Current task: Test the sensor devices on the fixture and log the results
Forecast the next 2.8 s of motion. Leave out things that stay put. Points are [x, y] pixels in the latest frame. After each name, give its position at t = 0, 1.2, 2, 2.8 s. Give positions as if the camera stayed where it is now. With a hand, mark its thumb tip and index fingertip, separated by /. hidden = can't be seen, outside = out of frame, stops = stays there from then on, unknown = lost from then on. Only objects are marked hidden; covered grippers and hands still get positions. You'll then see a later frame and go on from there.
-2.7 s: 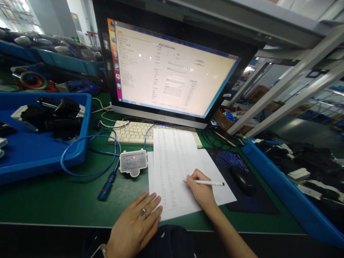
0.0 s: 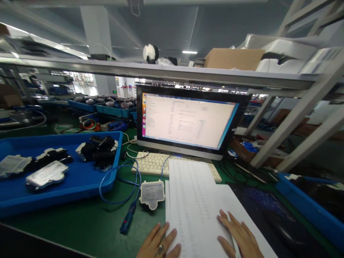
white pen: [232, 235] [236, 225] stops
left hand: [176, 255]/[181, 248] outside/[183, 250] stops
right hand: [223, 236]/[217, 217] [217, 218]/[226, 231] [219, 220]/[228, 231] [221, 219]/[229, 231]

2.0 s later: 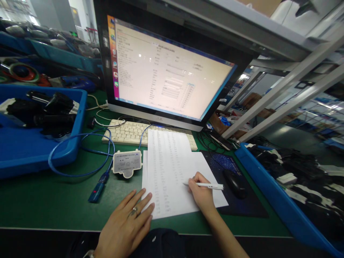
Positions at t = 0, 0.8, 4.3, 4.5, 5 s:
white pen: [206, 186] [206, 185] hidden [198, 169] [198, 169]
left hand: [147, 216]/[156, 206] [147, 216]/[156, 206] [103, 193]/[107, 175] [101, 194]/[104, 174] [117, 188]/[125, 172]

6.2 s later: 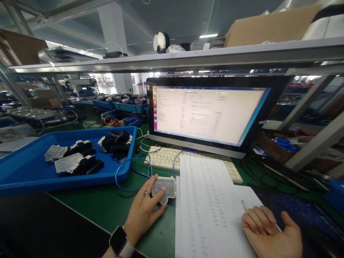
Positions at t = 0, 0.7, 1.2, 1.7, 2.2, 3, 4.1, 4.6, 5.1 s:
left hand: [160, 201]/[164, 191] [160, 201]/[164, 191] [161, 201]/[164, 191] [161, 201]/[164, 191] [161, 201]/[165, 191] [161, 202]/[165, 191] [161, 201]/[165, 191] [161, 202]/[164, 188] [130, 191]/[132, 187]
right hand: [279, 208]/[277, 225] [272, 210]/[277, 225] [272, 210]/[277, 224] [270, 211]/[276, 224] [272, 211]/[278, 224] [273, 211]/[278, 225] [273, 213]/[279, 225] [273, 212]/[279, 225] [269, 213]/[277, 223]

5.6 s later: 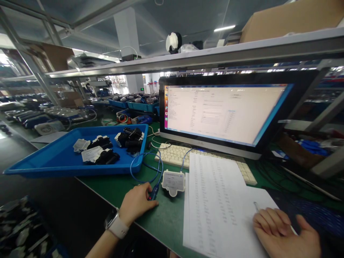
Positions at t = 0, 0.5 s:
blue probe with cable: [154, 192] [154, 170]
left hand: [155, 201]/[151, 195] [156, 174]/[155, 166]

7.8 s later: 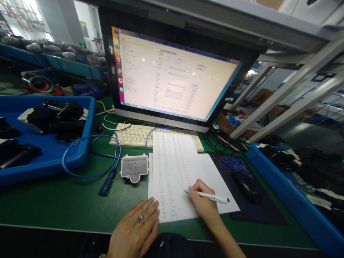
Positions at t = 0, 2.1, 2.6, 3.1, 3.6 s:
white pen: [209, 196] [212, 181] [213, 192] [213, 192] [221, 192]
right hand: [190, 188]/[196, 198] [199, 184]/[201, 189] [196, 187]/[201, 195] [197, 187]/[201, 195] [202, 184]/[204, 191]

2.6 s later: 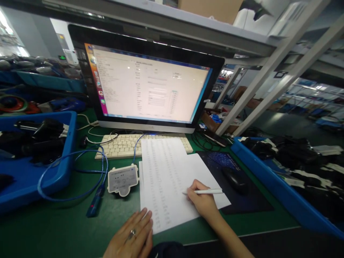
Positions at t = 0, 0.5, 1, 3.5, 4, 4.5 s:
white pen: [205, 191] [205, 192] [213, 190] [217, 166] stops
white and black sensor device: hidden hidden hidden outside [334, 196] [285, 160]
blue probe with cable: [96, 202] [96, 202] [96, 202] hidden hidden [99, 195]
right hand: [189, 190]/[194, 197] [189, 190]/[194, 197] [194, 186]/[196, 192] [301, 178]/[299, 170] [333, 200]/[337, 195] [282, 169]/[297, 159]

